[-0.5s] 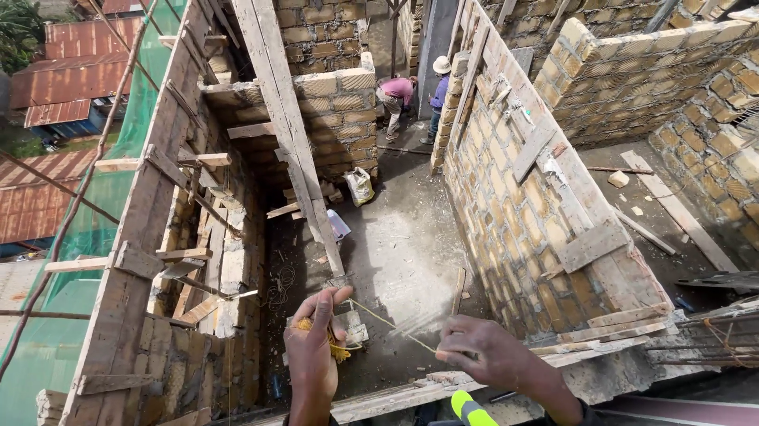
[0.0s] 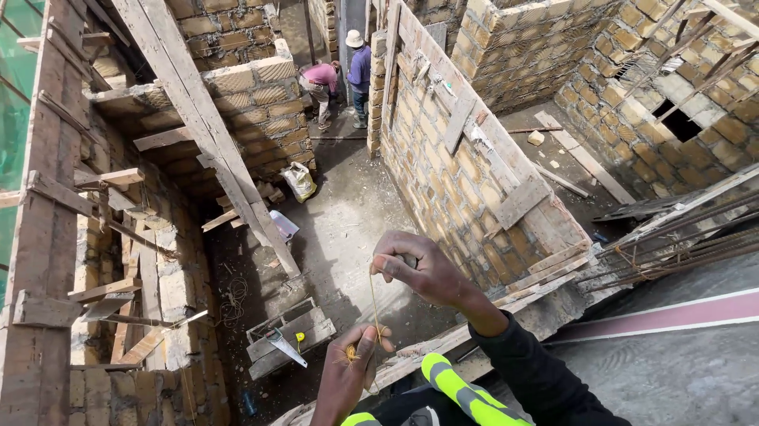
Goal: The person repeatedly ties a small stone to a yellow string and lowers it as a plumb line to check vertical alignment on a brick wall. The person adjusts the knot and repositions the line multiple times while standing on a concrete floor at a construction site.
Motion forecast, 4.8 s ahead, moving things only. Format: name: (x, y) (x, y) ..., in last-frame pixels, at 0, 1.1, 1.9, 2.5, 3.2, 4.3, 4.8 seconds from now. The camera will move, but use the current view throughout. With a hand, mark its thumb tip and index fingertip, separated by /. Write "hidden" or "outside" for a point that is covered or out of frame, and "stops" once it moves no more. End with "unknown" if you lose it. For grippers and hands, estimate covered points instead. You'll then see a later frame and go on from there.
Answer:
small grey stone: (407, 260) (359, 332) (378, 321) (367, 334) (354, 350) (349, 363) (366, 361)
yellow string bundle: (356, 349) (338, 369) (344, 374) (339, 379) hidden (338, 347) (342, 352)
left hand: (372, 327)/(393, 338) (353, 346)/(361, 361) (368, 354)/(368, 348) (360, 353)/(353, 360) (345, 337)/(344, 343) unknown
right hand: (378, 263)/(375, 274) (351, 349)/(343, 319) (371, 342)/(369, 305) (360, 354)/(358, 322) (364, 361)/(343, 333) (366, 349)/(344, 346) (359, 349)/(341, 348)

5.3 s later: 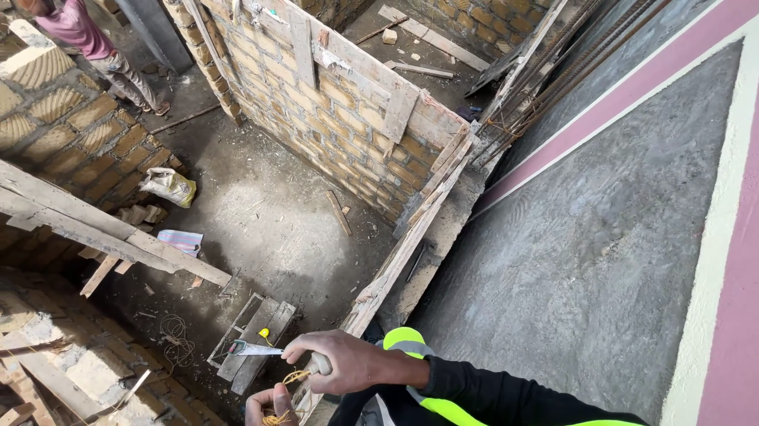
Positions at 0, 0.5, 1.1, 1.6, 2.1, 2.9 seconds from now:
small grey stone: (319, 363) (333, 359) (351, 346) (365, 316) (382, 276) (392, 272)
yellow string bundle: (280, 409) (282, 415) outside outside (315, 418) (349, 322)
left hand: (280, 386)/(285, 399) (282, 383)/(296, 395) (274, 395)/(291, 402) (267, 402)/(284, 405) (325, 381)/(341, 383) (337, 376)/(342, 392)
right hand: (314, 380)/(288, 360) (313, 378)/(318, 374) (330, 371)/(346, 376) (344, 312)/(351, 323) (363, 253)/(363, 264) (373, 247)/(374, 253)

